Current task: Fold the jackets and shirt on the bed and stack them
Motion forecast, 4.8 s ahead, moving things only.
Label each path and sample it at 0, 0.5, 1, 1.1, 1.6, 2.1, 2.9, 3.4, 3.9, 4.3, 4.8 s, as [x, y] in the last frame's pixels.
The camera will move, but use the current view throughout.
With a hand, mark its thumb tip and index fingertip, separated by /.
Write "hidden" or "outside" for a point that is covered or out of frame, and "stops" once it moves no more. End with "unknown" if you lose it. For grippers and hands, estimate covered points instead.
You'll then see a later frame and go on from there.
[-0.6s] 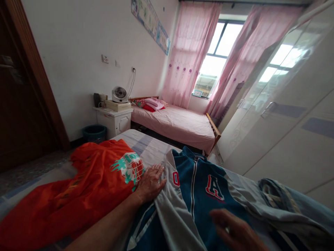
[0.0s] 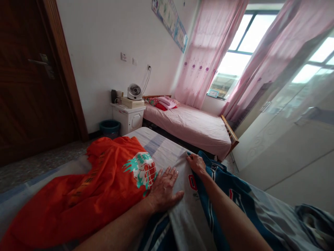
teal and gray varsity jacket: [211, 216] [211, 221] [217, 244] [216, 247] outside [213, 248] outside outside outside outside [216, 232]
left hand: [184, 193]/[180, 172] [182, 193]/[178, 173] [178, 190]/[177, 173] [178, 189]/[176, 173] [181, 191]/[181, 180] [204, 221]/[199, 197] [204, 220]/[199, 196] [196, 224]/[201, 211] [198, 241]/outside [212, 209]/[215, 207] [241, 186]/[235, 183]
right hand: [187, 157]/[187, 160] [180, 164]/[181, 156] outside outside outside outside outside outside outside/[255, 241] outside/[255, 233] outside

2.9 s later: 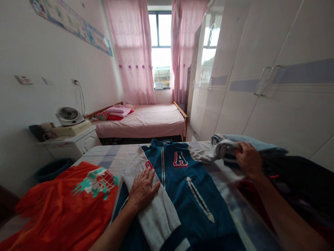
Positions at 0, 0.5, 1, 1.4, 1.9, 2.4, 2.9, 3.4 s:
teal and gray varsity jacket: [171, 190] [168, 194] [172, 194] [167, 191] [170, 182] [176, 180] [169, 191] [167, 195]
left hand: [158, 181]/[155, 169] [155, 187]/[158, 177] [149, 194]/[162, 190] [155, 171]/[160, 168] [179, 146]/[177, 147] [183, 144]/[183, 141] [156, 203]/[156, 209] [153, 227]/[161, 205]
right hand: [235, 147]/[234, 145] [189, 190]/[180, 182] [193, 175]/[188, 171] [193, 174]/[187, 167] [196, 175]/[191, 173] [200, 173]/[194, 170] stops

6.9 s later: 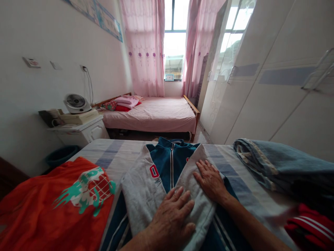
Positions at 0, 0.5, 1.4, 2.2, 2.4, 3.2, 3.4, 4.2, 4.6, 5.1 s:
left hand: [196, 228]/[198, 203] [196, 228]/[198, 202] [197, 227]/[196, 204] [197, 227]/[196, 205] [197, 227]/[196, 204] [197, 226]/[196, 204] [196, 226]/[196, 204] [196, 229]/[197, 207] [149, 155]/[149, 149] [153, 143]/[152, 145]
right hand: [195, 173]/[196, 163] [195, 165]/[194, 160] [184, 147]/[180, 147] [178, 153]/[176, 144] [176, 163]/[174, 156] [177, 162]/[175, 155] [177, 162]/[175, 155] [196, 151]/[198, 143] [200, 153]/[203, 145] [201, 149]/[198, 149]

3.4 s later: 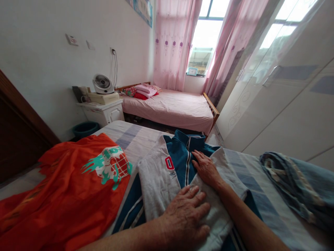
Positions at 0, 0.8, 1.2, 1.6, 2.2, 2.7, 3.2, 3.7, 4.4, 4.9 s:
teal and gray varsity jacket: [187, 190] [187, 190] [182, 193] [184, 187] outside outside [191, 248] [193, 249] [195, 243] [195, 244]
left hand: [213, 232]/[213, 209] [213, 234]/[215, 212] [166, 146]/[166, 140] [172, 135]/[170, 136] outside outside [165, 184]/[166, 181] [158, 177]/[159, 180] stops
right hand: [193, 160]/[191, 153] [217, 153]/[220, 145] [219, 156]/[223, 149] [223, 153]/[219, 152] outside outside [252, 205]/[247, 197] [277, 212]/[265, 205] [267, 211]/[257, 206] [267, 212]/[257, 206]

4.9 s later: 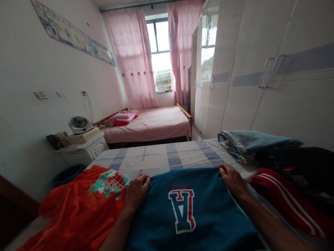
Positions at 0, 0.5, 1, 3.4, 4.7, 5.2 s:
teal and gray varsity jacket: [185, 209] [185, 209] [184, 216] [256, 248] [263, 137] [259, 151]
left hand: [149, 177]/[151, 180] [149, 177]/[151, 179] [128, 216]/[127, 205] [223, 243]/[229, 224] unknown
right hand: [221, 168]/[217, 168] [221, 168]/[218, 168] [220, 165]/[216, 163] [240, 191]/[233, 195] [258, 138]/[269, 130] [192, 194]/[187, 189]

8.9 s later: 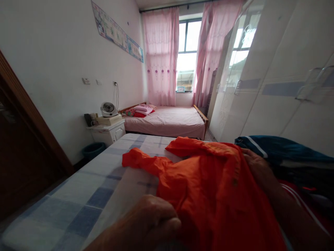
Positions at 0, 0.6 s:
orange shirt with green print: [209, 192] [197, 199]
left hand: [174, 209]/[169, 221] [163, 167]/[161, 170]
right hand: [236, 156]/[231, 153] [215, 172]/[212, 167]

